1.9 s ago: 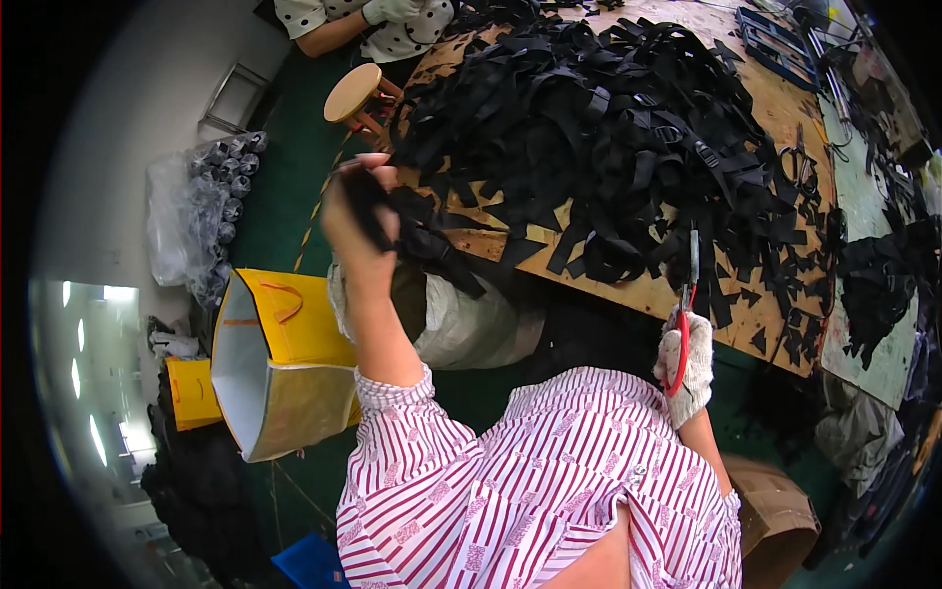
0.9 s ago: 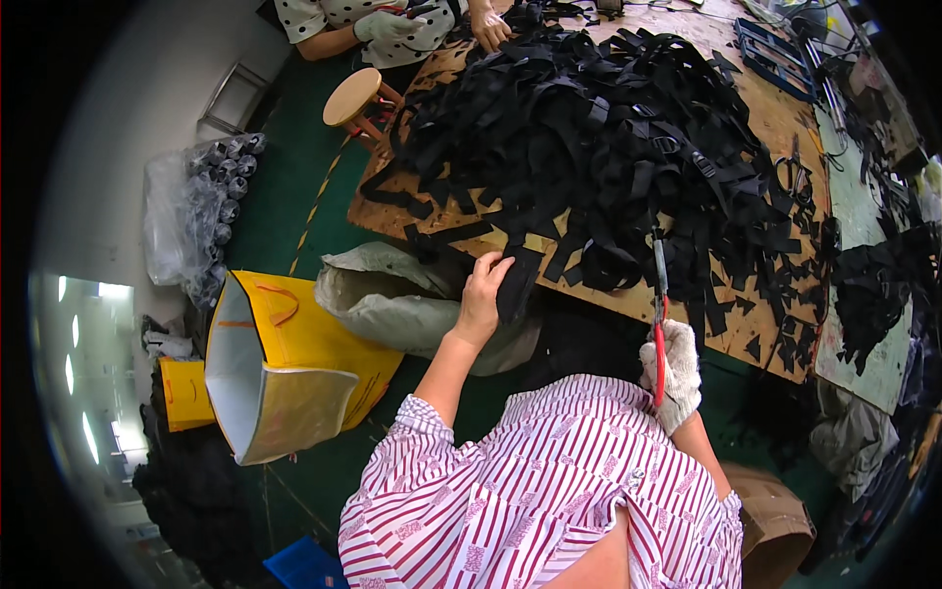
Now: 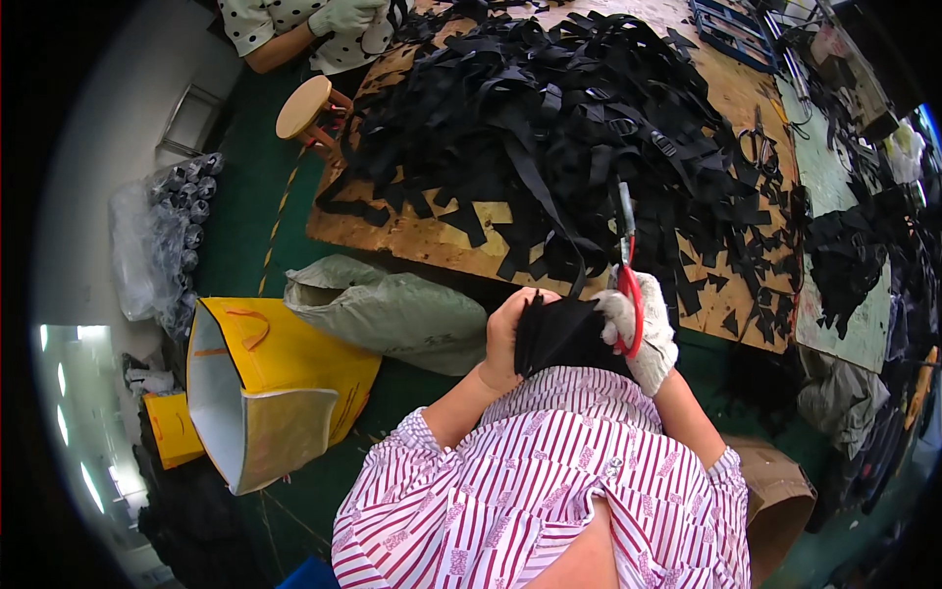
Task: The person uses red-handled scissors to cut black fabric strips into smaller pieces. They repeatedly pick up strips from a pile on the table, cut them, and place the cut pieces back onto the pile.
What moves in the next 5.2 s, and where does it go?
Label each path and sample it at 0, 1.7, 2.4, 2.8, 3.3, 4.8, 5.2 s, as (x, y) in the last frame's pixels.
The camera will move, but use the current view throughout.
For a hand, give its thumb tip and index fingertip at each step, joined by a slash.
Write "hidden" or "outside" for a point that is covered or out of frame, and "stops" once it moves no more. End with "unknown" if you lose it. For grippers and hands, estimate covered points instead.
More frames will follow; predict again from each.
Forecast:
red-handled scissors: (629, 269) (691, 275) (631, 302) (622, 306) (623, 311) (657, 285) (673, 284)
bundle of black fabric straps with triangular ends: (559, 334) (609, 327) (528, 252) (546, 265) (549, 276) (609, 335) (396, 265)
left hand: (554, 320)/(554, 301) (610, 316)/(617, 299) (563, 255)/(564, 255) (578, 268)/(577, 272) (582, 275)/(577, 287) (603, 329)/(614, 302) (443, 241)/(438, 226)
right hand: (600, 298)/(615, 279) (652, 311)/(675, 281) (612, 353)/(637, 311) (606, 357)/(633, 308) (603, 359)/(632, 311) (628, 320)/(650, 294) (641, 318)/(655, 297)

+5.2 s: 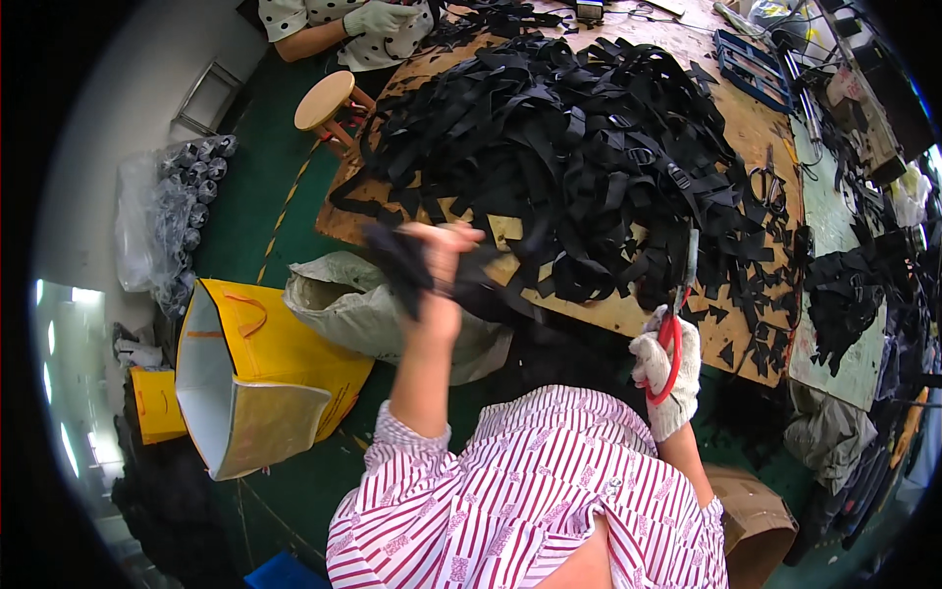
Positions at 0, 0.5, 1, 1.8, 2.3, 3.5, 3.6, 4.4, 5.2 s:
red-handled scissors: (676, 312) (677, 319) (678, 320) (598, 310) (592, 298) (595, 307) (596, 307) (644, 309) (631, 316)
bundle of black fabric straps with triangular ends: (412, 268) (533, 252) (535, 236) (499, 231) (513, 247) (526, 267) (526, 267) (370, 245) (492, 272)
left hand: (462, 249)/(458, 234) (523, 233)/(534, 219) (519, 219)/(537, 207) (529, 245)/(525, 239) (546, 256)/(545, 253) (558, 272)/(556, 288) (556, 272)/(555, 287) (410, 227)/(407, 208) (507, 277)/(515, 248)
right hand: (642, 343)/(657, 324) (650, 340)/(661, 330) (650, 340)/(660, 329) (582, 361)/(613, 319) (578, 343)/(613, 292) (581, 348)/(603, 314) (580, 348)/(603, 313) (627, 333)/(637, 322) (609, 351)/(627, 329)

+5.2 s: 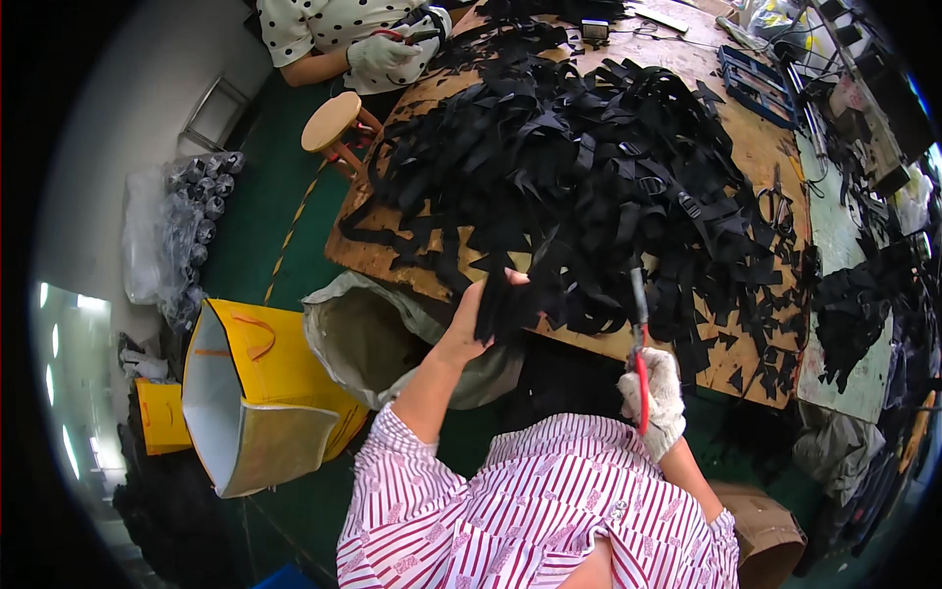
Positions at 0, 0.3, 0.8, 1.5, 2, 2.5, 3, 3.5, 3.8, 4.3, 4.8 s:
red-handled scissors: (642, 346) (615, 350) (612, 343) (606, 328) (607, 333) (608, 332) (626, 303) (634, 299) (674, 321) (671, 337) (662, 339)
bundle of black fabric straps with triangular ends: (505, 306) (519, 298) (538, 309) (547, 309) (553, 320) (546, 319) (568, 336) (555, 313) (295, 256) (490, 243) (500, 225)
left hand: (520, 311)/(527, 282) (531, 309)/(531, 274) (546, 302)/(561, 292) (559, 305)/(560, 288) (542, 297)/(566, 296) (560, 304)/(560, 282) (576, 326)/(585, 307) (559, 315)/(556, 284) (307, 221)/(308, 216) (479, 241)/(477, 215) (502, 244)/(496, 226)
right hand: (620, 382)/(638, 359) (599, 398)/(625, 356) (600, 388)/(626, 346) (596, 370)/(618, 342) (595, 368)/(610, 350) (602, 363)/(603, 362) (602, 339)/(622, 312) (602, 337)/(624, 309) (640, 352)/(660, 331) (640, 368)/(661, 347) (634, 368)/(655, 351)

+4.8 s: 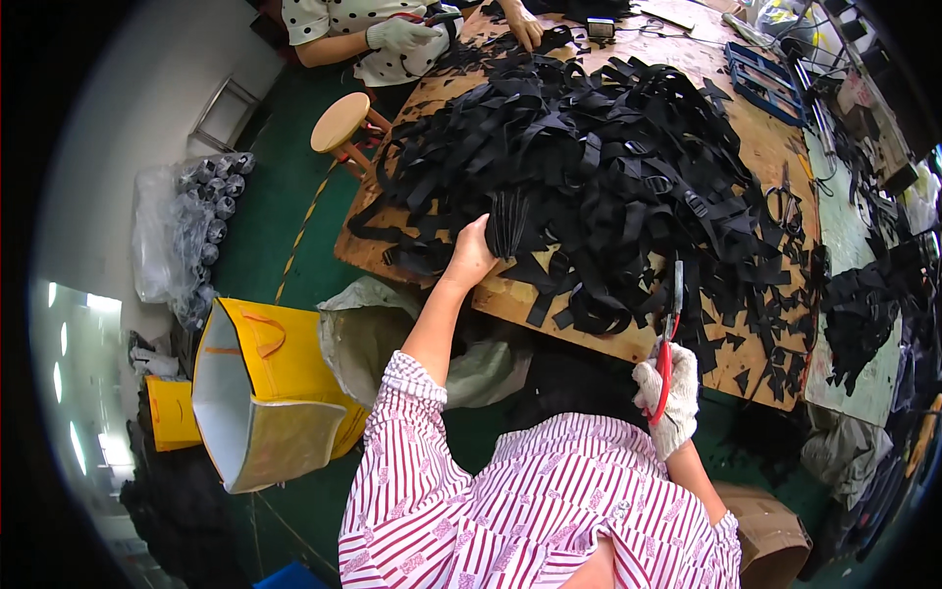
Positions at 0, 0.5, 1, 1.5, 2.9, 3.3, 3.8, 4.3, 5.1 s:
red-handled scissors: (668, 339) (660, 287) (670, 295) (664, 299) (682, 321) (653, 336) (647, 343) (635, 350) (631, 344)
bundle of black fabric straps with triangular ends: (508, 224) (565, 308) (534, 302) (515, 283) (427, 227) (429, 232) (489, 259) (533, 277) (564, 304)
left hand: (510, 243)/(503, 225) (545, 279)/(570, 275) (516, 290)/(535, 273) (498, 270)/(508, 263) (469, 227)/(469, 198) (474, 223)/(477, 198) (536, 263)/(530, 247) (569, 281)/(560, 270) (560, 294)/(574, 287)
right hand: (640, 368)/(661, 351) (628, 319)/(648, 300) (638, 324)/(655, 308) (634, 329)/(652, 312) (649, 353)/(673, 330) (628, 381)/(650, 351) (622, 390)/(646, 360) (611, 407)/(649, 349) (607, 394)/(645, 342)

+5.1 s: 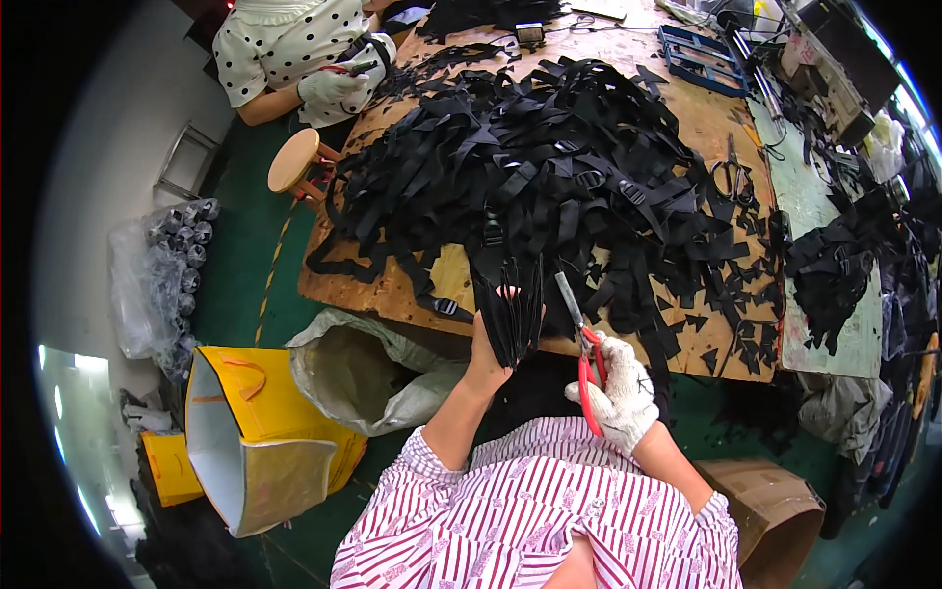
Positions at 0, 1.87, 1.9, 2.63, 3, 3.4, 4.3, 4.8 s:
red-handled scissors: (584, 342) (599, 321) (597, 325) (578, 342) stops
bundle of black fabric straps with triangular ends: (509, 312) (474, 318) (474, 316) (496, 318) (498, 319) (495, 317) (492, 324) (501, 333)
left hand: (504, 303)/(517, 294) (497, 342)/(499, 301) (500, 339)/(501, 297) (513, 338)/(505, 285) (511, 342)/(506, 293) (517, 315)/(515, 298) (518, 317)/(514, 299) (521, 337)/(510, 302)
right hand: (567, 394)/(599, 337) (582, 373)/(607, 329) (581, 380)/(606, 332) (567, 393)/(594, 343) (565, 387)/(587, 340) stops

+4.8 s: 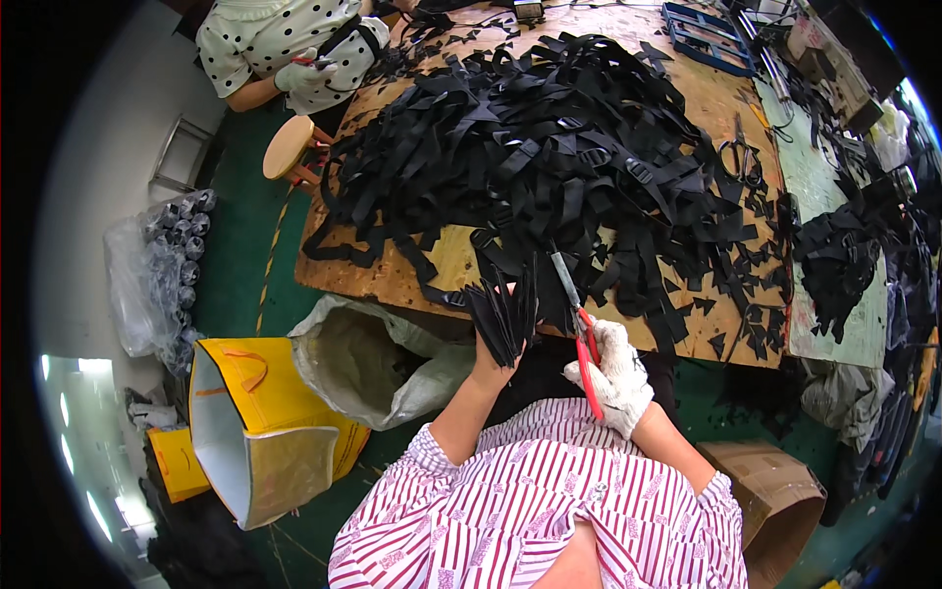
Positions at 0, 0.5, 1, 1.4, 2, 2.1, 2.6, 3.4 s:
red-handled scissors: (580, 324) (584, 324) (601, 313) (598, 329) (618, 310) (639, 313) (696, 331) (720, 350)
bundle of black fabric straps with triangular ends: (503, 317) (506, 319) (510, 320) (503, 308) (495, 297) (503, 307) (382, 252) (235, 88)
left hand: (525, 321)/(512, 285) (514, 318)/(526, 293) (509, 315)/(529, 296) (518, 320)/(503, 271) (520, 311)/(513, 271) (515, 302)/(519, 273) (410, 232)/(408, 216) (334, 29)/(359, 1)
right hand: (569, 371)/(592, 324) (569, 370)/(596, 324) (590, 358)/(598, 329) (582, 377)/(611, 321) (596, 358)/(628, 314) (613, 352)/(643, 316) (671, 350)/(689, 332) (697, 364)/(712, 349)

